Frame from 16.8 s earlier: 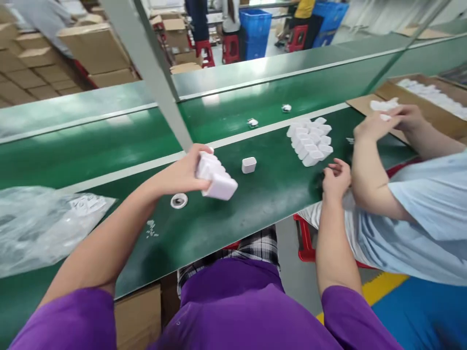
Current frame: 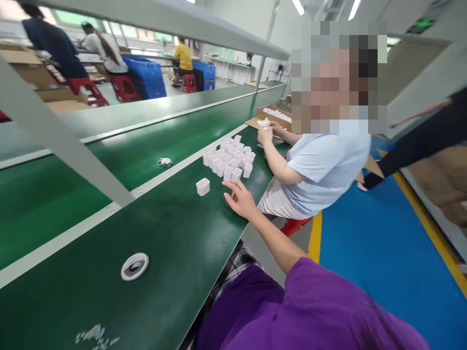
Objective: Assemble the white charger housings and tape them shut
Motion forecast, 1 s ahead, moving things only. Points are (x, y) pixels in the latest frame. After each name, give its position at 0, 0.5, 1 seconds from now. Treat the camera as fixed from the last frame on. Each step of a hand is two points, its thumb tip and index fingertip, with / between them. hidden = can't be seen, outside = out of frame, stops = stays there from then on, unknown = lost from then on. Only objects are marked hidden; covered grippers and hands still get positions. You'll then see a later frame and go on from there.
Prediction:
single white charger housing: (203, 186) (205, 187) (236, 187)
right hand: (227, 193)/(222, 185) (210, 195)/(202, 188) (231, 191)/(230, 187)

